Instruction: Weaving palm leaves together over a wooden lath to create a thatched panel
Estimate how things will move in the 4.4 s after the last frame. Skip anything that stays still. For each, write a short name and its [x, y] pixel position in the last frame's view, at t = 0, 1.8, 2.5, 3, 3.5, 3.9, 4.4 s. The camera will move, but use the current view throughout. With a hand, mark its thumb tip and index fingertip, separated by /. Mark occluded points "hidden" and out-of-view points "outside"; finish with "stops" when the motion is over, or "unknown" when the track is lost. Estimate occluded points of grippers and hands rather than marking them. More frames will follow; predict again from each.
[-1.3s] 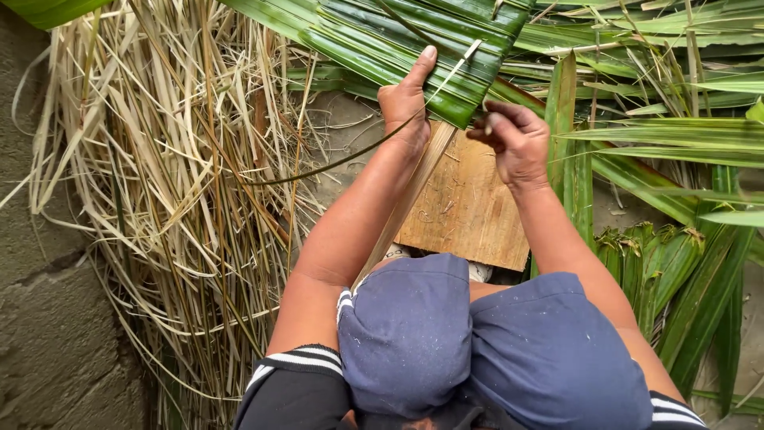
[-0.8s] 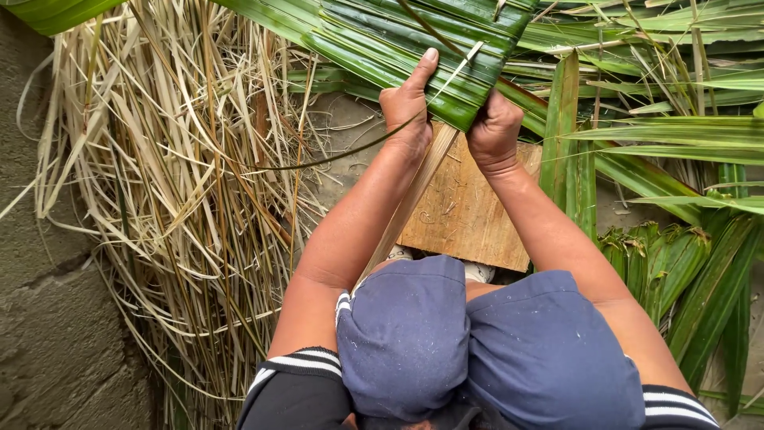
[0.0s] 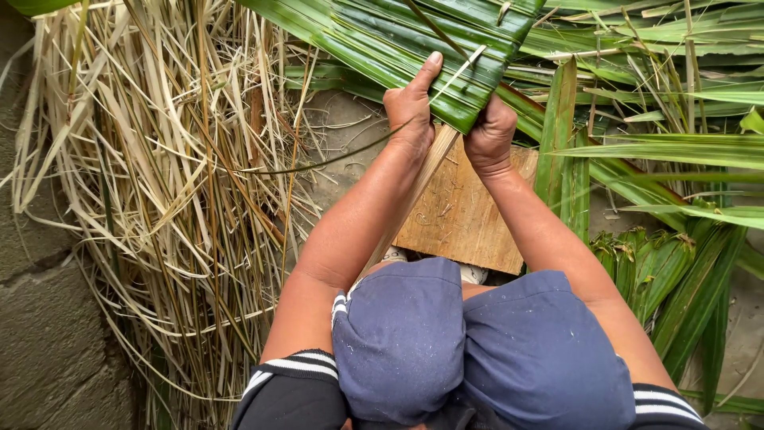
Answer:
green palm-leaf panel on a wooden lath: [418, 45] [414, 38] [424, 41] [412, 37] [422, 39] [425, 36] [428, 34]
long thin green-and-cream stitching strip: [349, 154] [549, 162] [526, 233] [438, 185] [442, 186] [447, 160] [337, 142]
left hand: [432, 58]/[430, 64] [441, 82]/[431, 103] [461, 86]/[460, 98] [458, 77]/[445, 88] [457, 85]/[442, 92] [459, 78]/[453, 98] [457, 67]/[457, 81]
right hand: [462, 103]/[463, 85] outside [509, 6]/[505, 4] [481, 103]/[479, 96] [465, 130]/[464, 131] [471, 199]/[475, 197] [598, 110]/[645, 69]

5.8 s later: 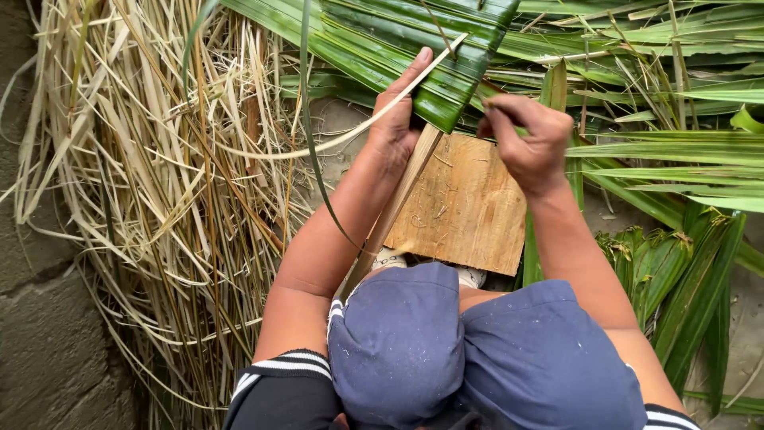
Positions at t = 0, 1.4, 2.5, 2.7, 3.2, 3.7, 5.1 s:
long thin green-and-cream stitching strip: [318, 173] [329, 182] [315, 185] [316, 186] [323, 185] [323, 185] [341, 179]
right hand: [488, 108]/[481, 105] [449, 98]/[450, 93] [445, 100]/[444, 77] [447, 96]/[445, 74] [444, 98]/[443, 89] [444, 101]/[444, 79] [441, 99]/[438, 78]

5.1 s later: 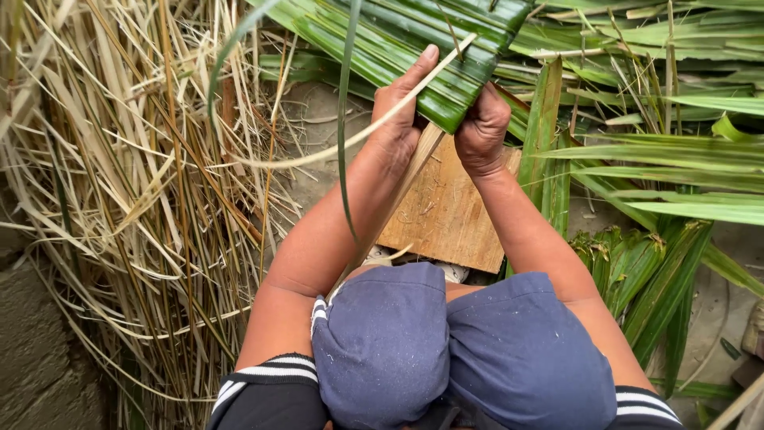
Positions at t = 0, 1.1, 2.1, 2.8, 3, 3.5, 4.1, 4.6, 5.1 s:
green palm-leaf panel on a wooden lath: [408, 41] [409, 45] [397, 42] [396, 44] [407, 37] [426, 34] [424, 31] [421, 26] [425, 24]
long thin green-and-cream stitching strip: [343, 173] [382, 175] [499, 134] [485, 120] [477, 119] [456, 159] [432, 170] [416, 184] [383, 163]
left hand: [431, 55]/[438, 69] [429, 59]/[436, 70] [430, 76]/[429, 98] [429, 75]/[422, 111] [445, 83]/[427, 95] [456, 91]/[446, 103] [462, 89]/[446, 101] [458, 91]/[448, 101] [464, 91]/[452, 104]
right hand: [451, 98]/[450, 77] [439, 107]/[444, 87] [492, 127]/[507, 99] [443, 110]/[441, 108] [434, 147]/[435, 153] [437, 170]/[437, 146] [408, 209]/[404, 206] [447, 129]/[447, 115] [427, 161]/[431, 127]

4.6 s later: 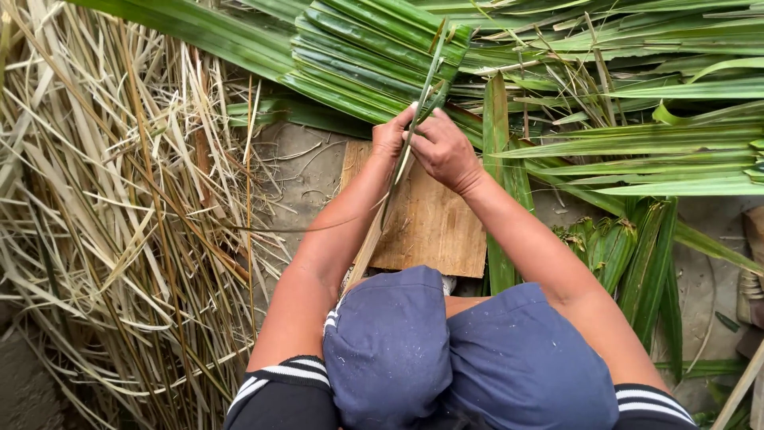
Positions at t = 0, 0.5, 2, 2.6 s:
green palm-leaf panel on a wooden lath: [372, 60] [375, 58] [368, 67] [377, 43]
long thin green-and-cream stitching strip: [388, 197] [352, 182] [355, 207] [394, 164]
left hand: [416, 110]/[409, 121] [420, 110]/[413, 122] [419, 107]/[407, 114] [411, 129]/[403, 134]
right hand: [406, 144]/[405, 131] [392, 174]/[389, 143] [372, 215]/[387, 219] [466, 46]/outside

